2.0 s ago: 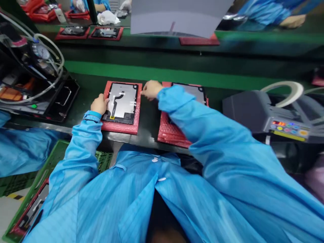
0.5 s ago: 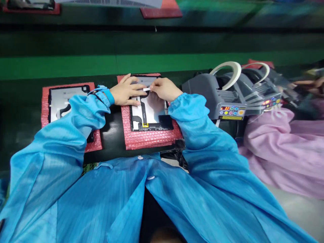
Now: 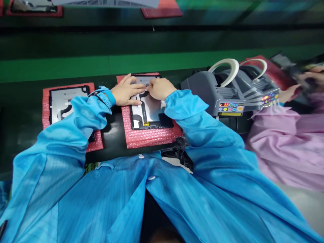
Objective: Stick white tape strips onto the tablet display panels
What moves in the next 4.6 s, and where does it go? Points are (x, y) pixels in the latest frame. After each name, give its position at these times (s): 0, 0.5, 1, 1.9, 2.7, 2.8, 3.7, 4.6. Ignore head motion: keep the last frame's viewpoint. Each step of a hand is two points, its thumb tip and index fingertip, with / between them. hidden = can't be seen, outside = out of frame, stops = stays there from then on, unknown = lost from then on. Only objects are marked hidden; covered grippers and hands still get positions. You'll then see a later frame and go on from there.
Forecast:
white tape strip: hidden (218, 119) (227, 121) (246, 107) (188, 83) (183, 83) (175, 90) (162, 96)
white tape strip: hidden hidden hidden (208, 114) (169, 100) (167, 99) (163, 101) (163, 101)
left hand: (144, 104)/(146, 91) (154, 96)/(158, 82) (164, 105)/(167, 96) (189, 108)/(185, 103) (166, 98)/(160, 102) (162, 98)/(159, 101) (158, 95)/(156, 95) (159, 92)/(155, 97)
right hand: (148, 87)/(149, 87) (220, 123)/(212, 132) (231, 120)/(222, 127) (212, 114)/(233, 115) (169, 98)/(186, 90) (166, 97)/(181, 89) (166, 95)/(174, 96) (162, 94)/(166, 98)

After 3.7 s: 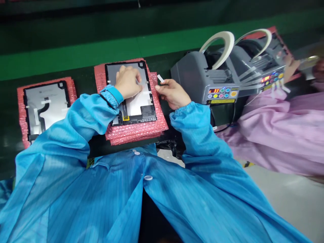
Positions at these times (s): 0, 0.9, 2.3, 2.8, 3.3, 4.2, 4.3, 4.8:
tablet display panel on pink bubble wrap: (131, 93) (131, 93) (130, 93) (130, 94) (128, 93) (57, 117) (58, 119) (46, 118)
white tape strip: (126, 77) (126, 77) (126, 77) (126, 78) (124, 77) (51, 105) (52, 106) (49, 106)
white tape strip: (160, 78) (147, 86) (145, 87) (146, 86) (145, 84) (74, 108) (75, 109) (71, 110)
white tape strip: (149, 92) (149, 92) (149, 92) (146, 92) (145, 89) (72, 114) (73, 114) hidden
left hand: (142, 85)/(140, 85) (144, 82)/(140, 88) (103, 81)/(98, 89) (109, 86)/(101, 93) (99, 80)/(98, 88) (38, 113)/(35, 109) (42, 115)/(37, 108) (86, 107)/(84, 91)
right hand: (151, 85)/(160, 85) (146, 84)/(152, 88) (151, 88)/(153, 90) (151, 87)/(150, 87) (151, 79)/(149, 80) (71, 104)/(70, 101) (73, 106)/(71, 106) (199, 112)/(196, 123)

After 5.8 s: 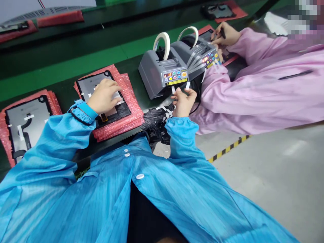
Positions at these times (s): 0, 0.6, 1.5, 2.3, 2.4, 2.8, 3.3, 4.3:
white tape strip: (188, 85) (150, 71) (126, 76) (127, 80) (125, 81) (119, 87) (118, 90) (118, 92)
white tape strip: (173, 90) (138, 95) (119, 94) stops
left hand: (121, 99)/(123, 92) (136, 92)/(133, 93) (116, 95)/(115, 98) (116, 93)/(113, 94) (114, 87)/(112, 89) (115, 88)/(114, 91) (114, 90)/(113, 94) (82, 97)/(84, 103)
right hand: (177, 87)/(183, 90) (138, 95)/(153, 80) (119, 94)/(127, 81) (120, 91)/(129, 84) (121, 86)/(128, 86) (115, 85)/(123, 89) (117, 90)/(123, 91) (119, 89)/(126, 88)

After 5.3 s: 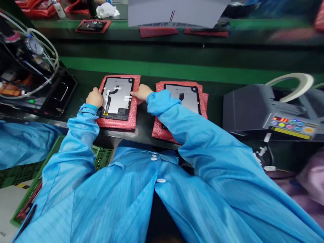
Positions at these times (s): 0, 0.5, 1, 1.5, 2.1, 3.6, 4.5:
tablet display panel on pink bubble wrap: (117, 98) (129, 90) stops
white tape strip: hidden (272, 134) (272, 131) (183, 97) (182, 96) hidden hidden
white tape strip: hidden hidden hidden hidden hidden (310, 143) (254, 97)
white tape strip: hidden hidden hidden hidden hidden (275, 136) (219, 106)
left hand: (98, 90)/(97, 91) (166, 93)/(161, 91) (175, 101)/(179, 100) (174, 108)/(180, 103) (174, 108)/(180, 103) (203, 109)/(201, 106) (215, 106)/(206, 107)

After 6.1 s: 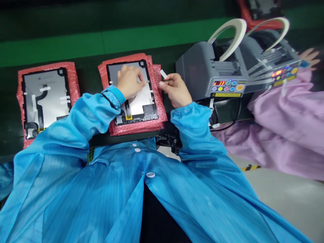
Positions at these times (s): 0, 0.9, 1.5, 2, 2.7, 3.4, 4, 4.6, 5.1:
tablet display panel on pink bubble wrap: (132, 92) (132, 92) (132, 92) (132, 92) (118, 93) (41, 106) (44, 100) stops
white tape strip: hidden hidden hidden hidden (117, 74) (44, 89) stops
white tape strip: (164, 74) (148, 86) (149, 88) (149, 88) (136, 80) (62, 97) hidden hidden hidden
white tape strip: (150, 91) (150, 91) (150, 91) (150, 91) (136, 87) (63, 101) hidden hidden hidden
white tape strip: hidden hidden hidden hidden hidden (205, 113) (217, 103) (132, 81) (133, 80)
left hand: (146, 84)/(141, 84) (146, 84)/(139, 88) (145, 87)/(141, 89) (144, 89)/(142, 88) (87, 87)/(90, 88) (36, 93)/(27, 80) (124, 90)/(129, 84) (127, 100)/(134, 89) (129, 99)/(134, 84)
right hand: (154, 82)/(161, 81) (147, 85)/(153, 87) (149, 89)/(153, 89) (154, 92)/(148, 91) (124, 79)/(129, 73) (144, 109)/(149, 117) (215, 102)/(211, 110) (135, 80)/(138, 83) (133, 81)/(137, 82)

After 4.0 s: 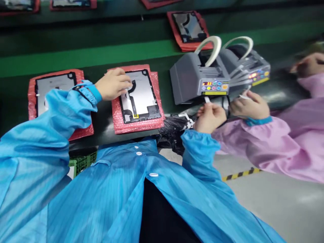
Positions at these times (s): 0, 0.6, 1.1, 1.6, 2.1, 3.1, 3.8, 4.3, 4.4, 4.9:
white tape strip: (207, 100) (133, 85) (134, 84) hidden hidden hidden hidden hidden hidden hidden
white tape strip: hidden hidden hidden (201, 100) (204, 100) (224, 85) (175, 74) (164, 78) (163, 79) (161, 82)
white tape strip: hidden hidden hidden hidden hidden (191, 98) (158, 91) (151, 94) stops
left hand: (127, 92)/(131, 88) (130, 101)/(134, 93) (131, 100)/(134, 88) (133, 97)/(133, 88) (148, 88)/(142, 83) (178, 96)/(174, 91) (156, 90)/(150, 93) (148, 92)/(143, 96) (149, 93)/(143, 96) (146, 94)/(143, 94)
right hand: (205, 100)/(203, 107) (136, 85)/(138, 87) (134, 86)/(137, 87) (196, 99)/(191, 110) (204, 101)/(202, 106) (192, 99)/(216, 95) (158, 87)/(173, 80) (153, 93)/(163, 83) (152, 93)/(163, 83) (151, 94)/(162, 86)

